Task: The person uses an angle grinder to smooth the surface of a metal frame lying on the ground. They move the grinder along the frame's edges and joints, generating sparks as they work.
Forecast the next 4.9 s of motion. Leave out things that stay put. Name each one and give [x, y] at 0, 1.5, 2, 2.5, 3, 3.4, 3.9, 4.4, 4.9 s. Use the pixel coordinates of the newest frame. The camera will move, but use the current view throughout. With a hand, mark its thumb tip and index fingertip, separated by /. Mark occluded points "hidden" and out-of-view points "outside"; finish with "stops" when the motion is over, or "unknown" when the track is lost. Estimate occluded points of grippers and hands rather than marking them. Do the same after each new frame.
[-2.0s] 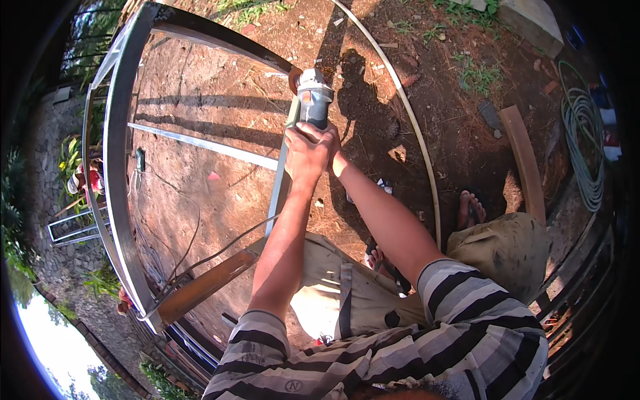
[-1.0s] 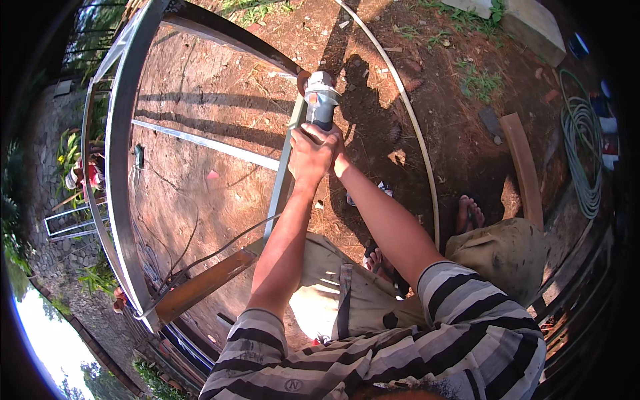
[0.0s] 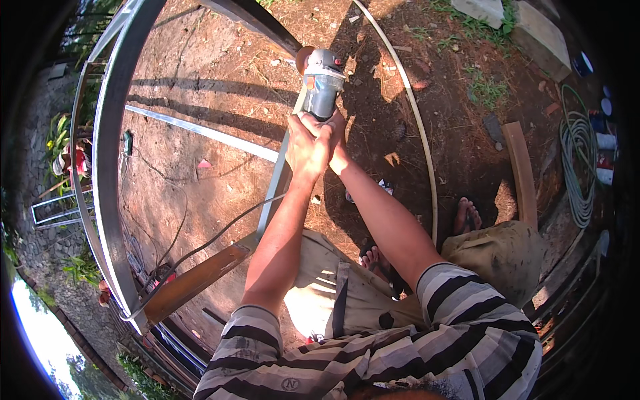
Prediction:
corded angle grinder: [322, 94] [321, 98] [317, 96] [316, 95] [318, 96] [335, 103] [330, 102] stops
left hand: [329, 127]/[302, 122] [328, 130]/[298, 126] [327, 127]/[297, 125] [327, 125]/[297, 122] [328, 130]/[299, 126] [345, 132]/[316, 129] [341, 131]/[311, 127] stops
right hand: [300, 114]/[311, 104] [298, 119]/[307, 110] [295, 117]/[306, 106] [295, 116]/[305, 102] [297, 118]/[307, 106] [314, 122]/[321, 114] [312, 124]/[316, 117] [311, 125]/[313, 121] [310, 125]/[312, 121]

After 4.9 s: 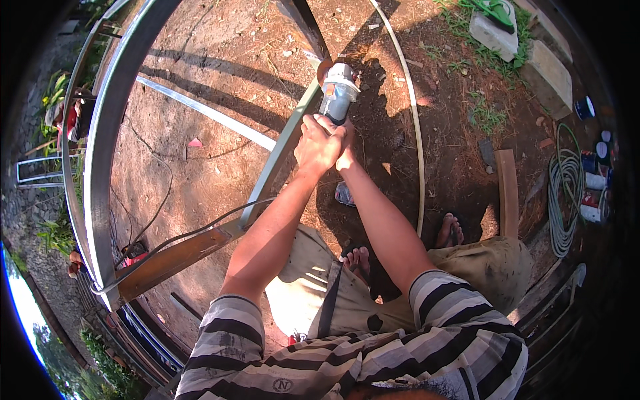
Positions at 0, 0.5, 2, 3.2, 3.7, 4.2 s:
corded angle grinder: [336, 101] [339, 100] [329, 104] [340, 81] [345, 77] [343, 77]
left hand: [342, 130]/[312, 123] [345, 128]/[314, 122] [345, 101]/[349, 111] [353, 76]/[362, 80] [360, 72]/[366, 79] [357, 70]/[367, 75]
right hand: [314, 119]/[315, 116] [316, 116]/[317, 115] [355, 130]/[357, 110] [363, 96]/[371, 82] [363, 96]/[373, 79] [358, 93]/[370, 78]

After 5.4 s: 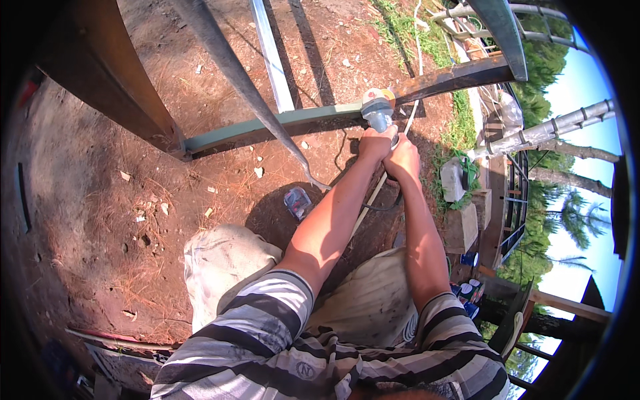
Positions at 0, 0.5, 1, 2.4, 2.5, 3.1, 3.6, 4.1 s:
corded angle grinder: [380, 121] [380, 121] [376, 125] [391, 133] [392, 133] [384, 167] [290, 183] [204, 181]
left hand: [392, 127]/[381, 137] [393, 126]/[385, 139] [388, 130]/[383, 140] [402, 141]/[387, 148] [406, 145]/[391, 149] [401, 187]/[365, 182] [313, 305]/[261, 265] [340, 397]/[313, 379]
right hand: [385, 146]/[396, 141] [382, 144]/[396, 140] [378, 147]/[393, 146] [389, 157]/[400, 155] [391, 157]/[400, 155] [375, 191]/[379, 186] [273, 212]/[278, 197] [181, 201]/[195, 196]

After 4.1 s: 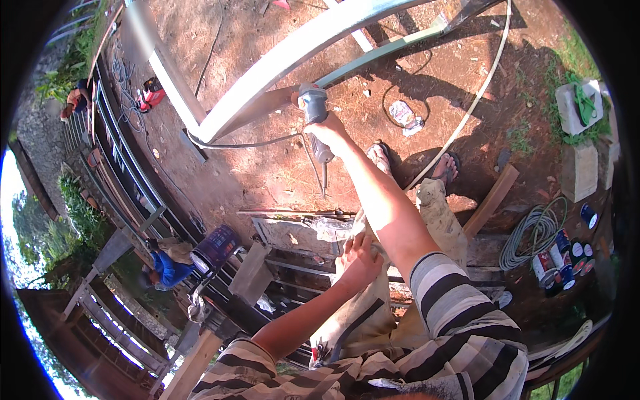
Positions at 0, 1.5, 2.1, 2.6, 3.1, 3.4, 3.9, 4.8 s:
corded angle grinder: [316, 113] [309, 106] [308, 106] [309, 105] [305, 108] stops
left hand: [381, 256]/[372, 236] [397, 263]/[399, 251] [393, 261]/[396, 251] [387, 254]/[394, 251] [388, 259]/[393, 252] [388, 260]/[394, 253] [386, 259]/[393, 255] [378, 262]/[382, 255]

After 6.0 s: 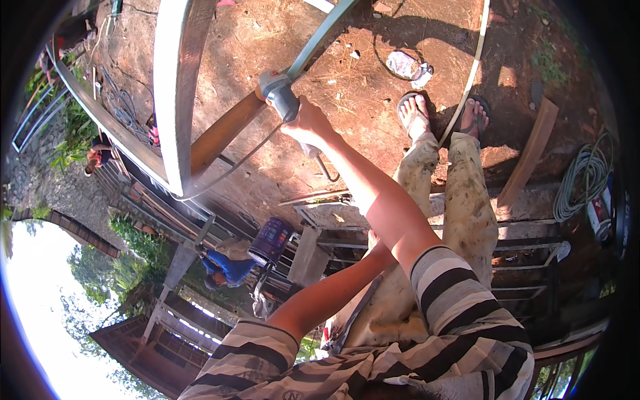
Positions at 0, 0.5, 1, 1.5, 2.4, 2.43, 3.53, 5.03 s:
corded angle grinder: [283, 102] [295, 112] [289, 118] [295, 110] [293, 91] [291, 91] [297, 92] [301, 98]
left hand: [413, 243]/[419, 235] [417, 235]/[418, 221] [422, 240]/[427, 228] [421, 237]/[422, 220] [424, 243]/[422, 221] [425, 242]/[423, 220] [418, 248]/[410, 217] [416, 247]/[408, 216]
right hand: [286, 126]/[300, 107] [289, 137]/[304, 122] [288, 147]/[304, 126] [288, 138]/[305, 119] [289, 113]/[304, 98] [288, 113]/[303, 97] [294, 115]/[307, 98] [298, 120]/[312, 102]

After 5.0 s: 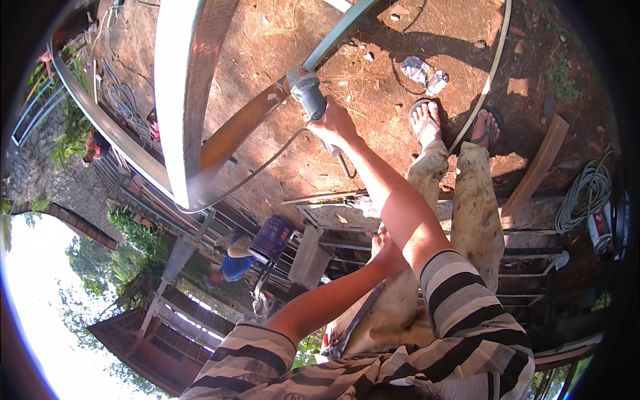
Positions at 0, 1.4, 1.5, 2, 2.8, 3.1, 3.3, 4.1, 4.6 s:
corded angle grinder: [312, 100] [309, 92] [308, 92] [315, 100] [311, 96] [306, 92] [320, 103] [365, 107] [548, 174]
left hand: [423, 257]/[416, 225] [428, 255]/[420, 222] [428, 249]/[422, 222] [423, 257]/[418, 228] [428, 257]/[423, 226] [429, 254]/[423, 227] [430, 247]/[430, 227] [420, 239]/[417, 218] [384, 202]/[381, 186]
right hand: [309, 123]/[323, 105] [302, 114]/[316, 96] [305, 116]/[318, 98] [309, 122]/[323, 107] [306, 120]/[321, 102] [303, 115]/[317, 98] [315, 125]/[329, 108] [349, 136]/[370, 117] [514, 175]/[535, 164]

